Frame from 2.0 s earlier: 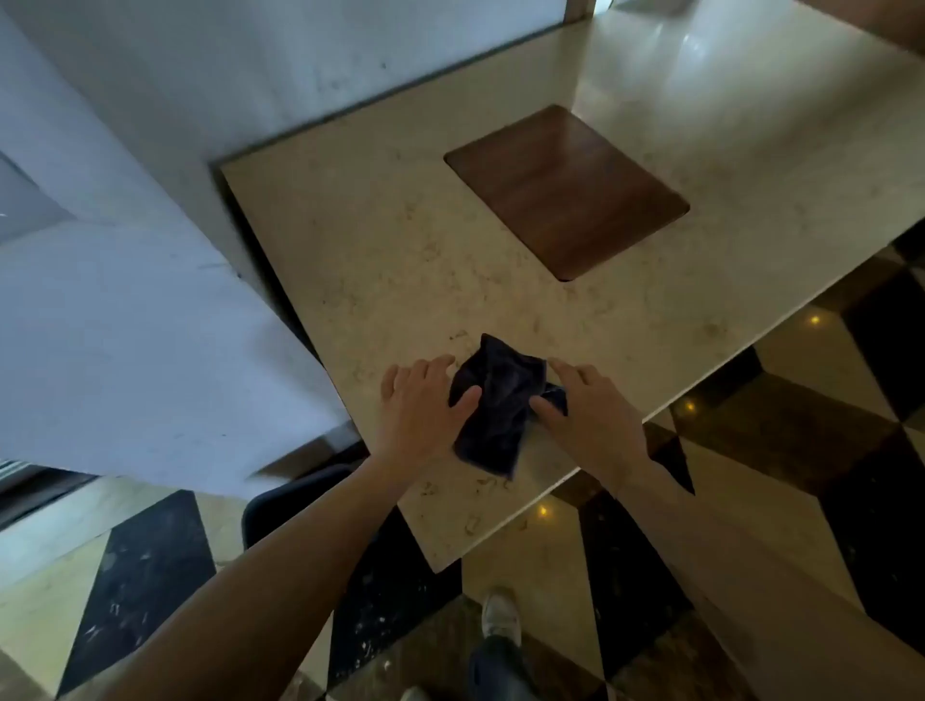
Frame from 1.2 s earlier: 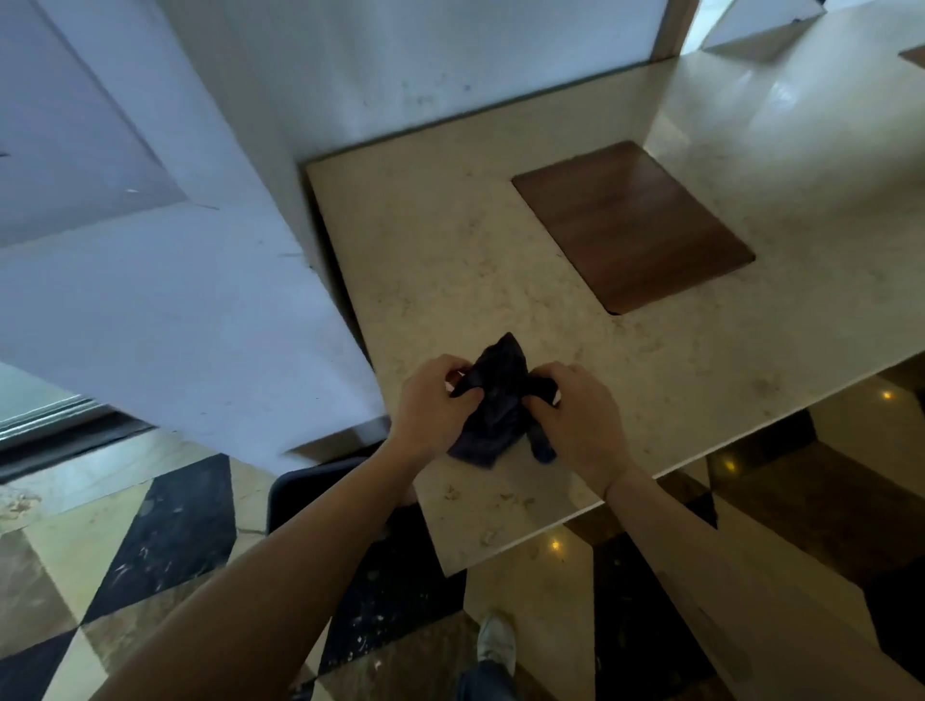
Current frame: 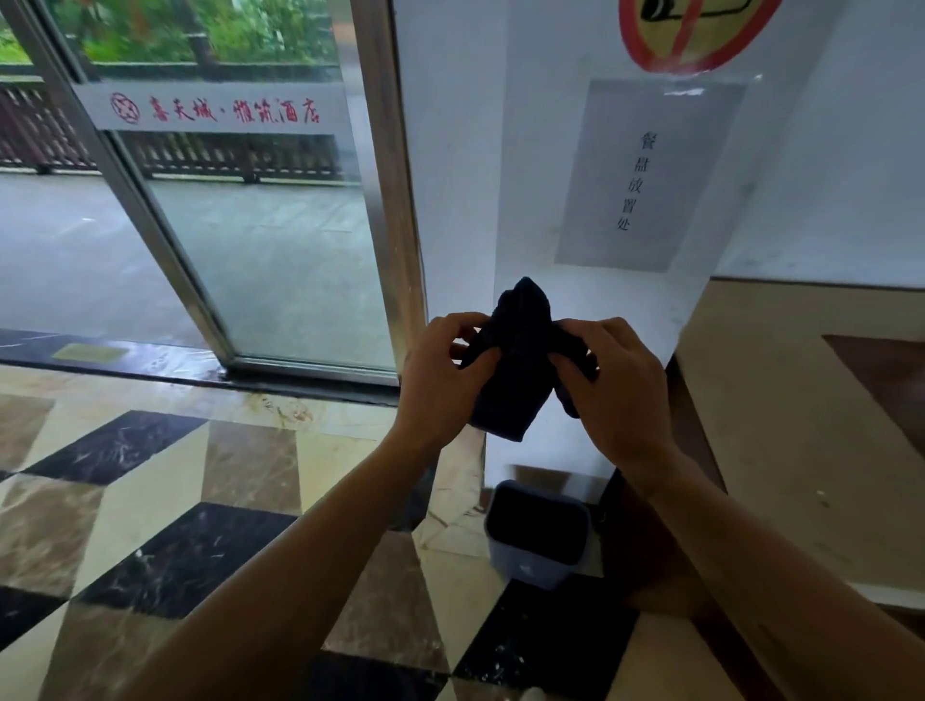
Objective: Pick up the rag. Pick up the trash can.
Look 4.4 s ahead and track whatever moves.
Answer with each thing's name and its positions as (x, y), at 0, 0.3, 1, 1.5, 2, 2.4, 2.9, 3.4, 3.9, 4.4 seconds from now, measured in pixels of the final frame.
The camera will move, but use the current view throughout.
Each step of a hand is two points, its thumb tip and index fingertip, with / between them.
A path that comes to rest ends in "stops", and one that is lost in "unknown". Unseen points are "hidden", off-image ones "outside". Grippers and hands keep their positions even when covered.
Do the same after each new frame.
dark blue rag: (517, 358) (539, 317) (599, 281) (586, 339) (594, 476) (573, 552) (560, 613) (551, 624) (550, 627) (539, 590)
gray plastic trash can: (536, 533) (536, 533) (536, 533) (536, 533) (536, 533) (536, 533) (536, 533) (528, 535) (518, 557) (515, 552)
left hand: (492, 348)/(492, 321) (520, 299)/(525, 275) (586, 274)/(592, 253) (574, 331)/(583, 316) (585, 465)/(593, 454) (564, 542)/(572, 534) (544, 612)/(561, 610) (519, 555)/(526, 543) (517, 525)/(525, 515) (517, 534)/(531, 523)
right hand: (557, 353)/(563, 327) (575, 309)/(582, 288) (630, 290)/(641, 272) (611, 354)/(626, 341) (610, 492)/(624, 484) (578, 564)/(595, 557) (572, 628)/(576, 605) (571, 639)/(574, 615) (570, 637)/(569, 611) (539, 593)/(550, 591)

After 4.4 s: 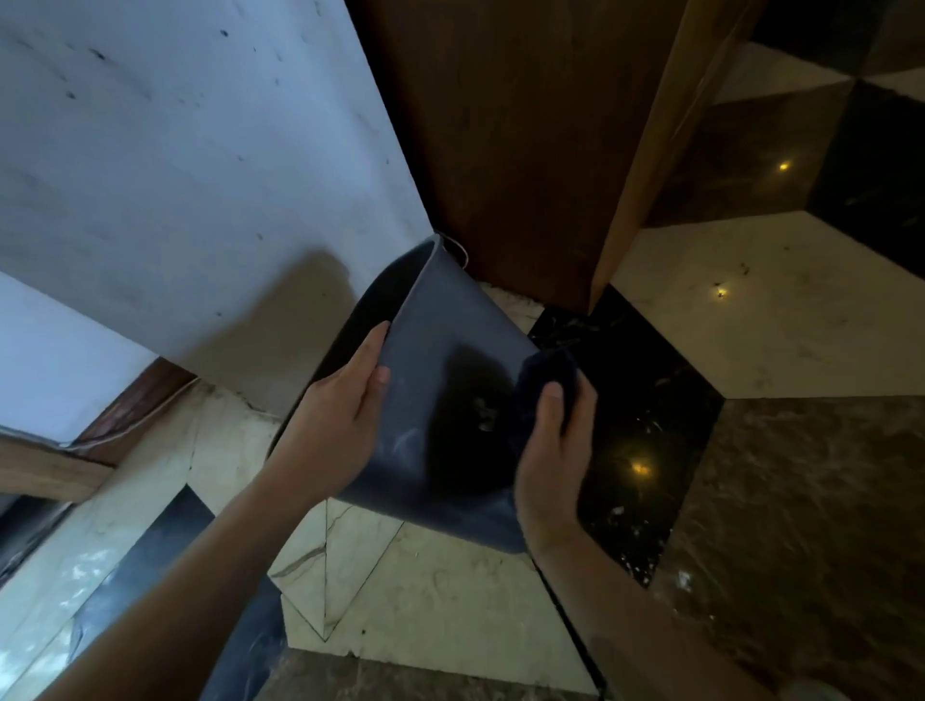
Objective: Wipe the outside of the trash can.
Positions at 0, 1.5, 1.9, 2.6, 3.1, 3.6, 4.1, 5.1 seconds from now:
dark blue rag: (543, 383) (463, 438) (441, 372) (472, 453) (473, 375) (518, 385) (577, 399) (557, 370)
gray plastic trash can: (431, 405) (446, 395) (442, 399) (433, 402) (425, 404) (407, 421) (418, 404) (448, 404)
left hand: (385, 364)/(383, 314) (368, 363)/(376, 317) (348, 365)/(361, 325) (348, 362)/(361, 323) (333, 363)/(354, 333) (411, 236)/(393, 267) (422, 221)/(400, 259) (388, 344)/(381, 405)
right hand: (551, 385)/(556, 357) (434, 452)/(434, 427) (426, 378)/(432, 354) (453, 467)/(460, 445) (464, 384)/(473, 368) (510, 392)/(518, 376) (593, 384)/(601, 376) (555, 365)/(555, 351)

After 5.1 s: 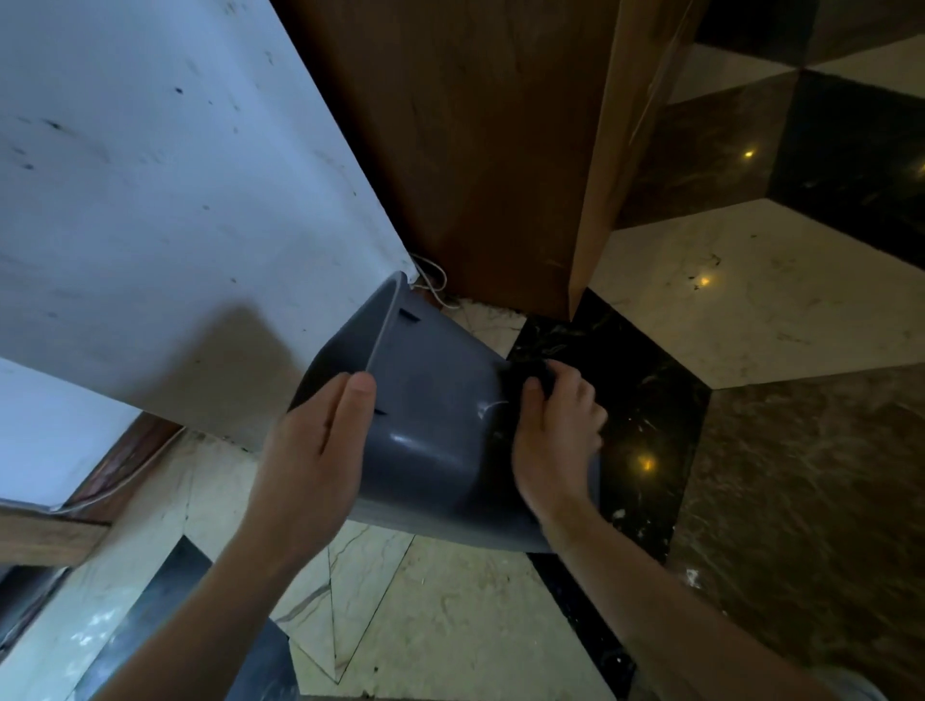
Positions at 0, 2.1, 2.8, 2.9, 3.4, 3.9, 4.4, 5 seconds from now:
dark blue rag: (538, 382) (584, 428) (610, 488) (602, 504) (602, 427) (495, 341) (574, 404) (467, 459)
gray plastic trash can: (434, 426) (410, 438) (463, 413) (463, 414) (482, 420) (477, 417) (470, 421) (463, 429)
left hand: (362, 376)/(359, 438) (362, 301)/(365, 316) (372, 385)/(393, 381) (377, 397)/(396, 388) (405, 362)/(419, 389) (396, 370)/(409, 399) (378, 380)/(390, 413) (357, 414)/(375, 447)
right hand: (535, 377)/(534, 362) (581, 424)/(584, 409) (621, 432)/(614, 421) (614, 444)/(609, 436) (607, 426)/(609, 422) (494, 333)/(491, 320) (575, 397)/(581, 387) (465, 473)/(461, 446)

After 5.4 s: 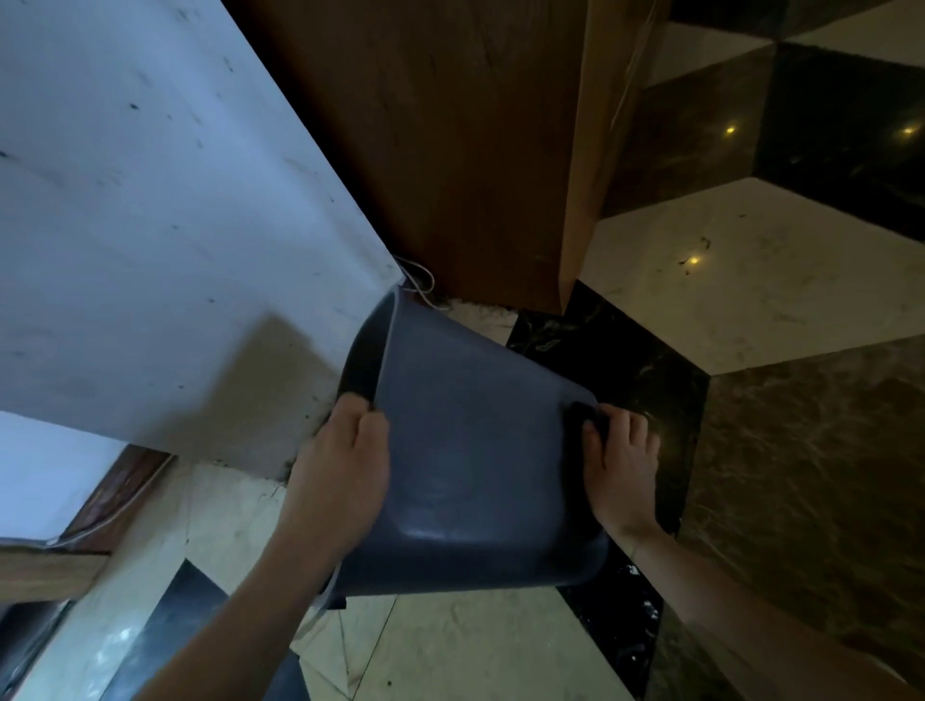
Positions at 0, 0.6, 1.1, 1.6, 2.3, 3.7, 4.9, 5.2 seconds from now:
dark blue rag: (590, 425) (602, 432) (595, 402) (577, 392) (476, 334) (575, 409) (615, 503) (616, 523)
gray plastic trash can: (462, 460) (484, 455) (438, 407) (435, 404) (457, 375) (444, 401) (420, 462) (393, 483)
left hand: (374, 403)/(381, 427) (446, 256)/(437, 276) (348, 357)/(347, 310) (382, 285)/(370, 237) (422, 247)/(406, 216) (378, 322)/(374, 259) (285, 452)/(273, 373) (245, 494)/(248, 425)
right hand: (588, 427)/(594, 415) (600, 430)/(604, 418) (603, 399)/(608, 389) (576, 387)/(583, 377) (475, 345)/(483, 322) (572, 397)/(574, 388) (587, 431)/(566, 437) (570, 451)/(553, 454)

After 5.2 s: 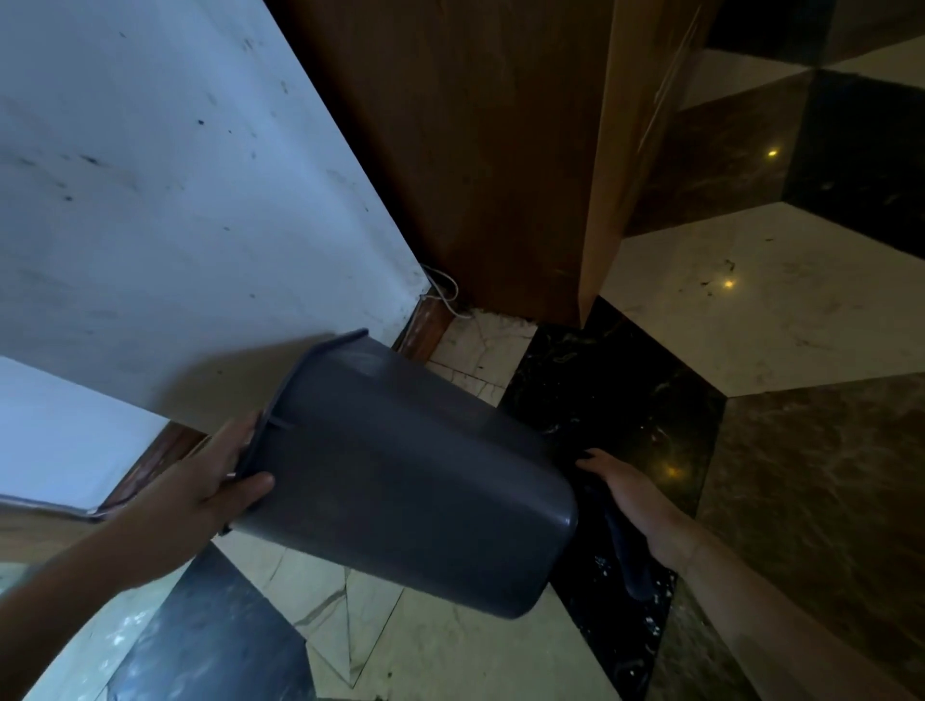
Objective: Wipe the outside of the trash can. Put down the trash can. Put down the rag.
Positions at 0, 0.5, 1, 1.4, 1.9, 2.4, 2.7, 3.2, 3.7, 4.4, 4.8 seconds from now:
dark blue rag: (619, 532) (578, 464) (519, 420) (529, 398) (548, 365) (571, 379) (581, 377) (529, 194) hidden hidden hidden
gray plastic trash can: (405, 474) (398, 475) (450, 468) (417, 437) (425, 380) (440, 388) (441, 388) (448, 382) stops
left hand: (270, 470)/(277, 409) (356, 407)/(356, 380) (463, 313)/(461, 320) (255, 395)/(260, 416) (276, 459)/(274, 451) (301, 468)/(293, 459) (312, 469)/(300, 461) (206, 194)/(239, 208) unknown
right hand: (577, 458)/(560, 461) (563, 417)/(554, 408) (430, 347)/(467, 348) (470, 324)/(480, 331) (488, 304)/(502, 313) (516, 314)/(524, 320) (524, 313)/(536, 320) (538, 29)/(522, 72) unknown

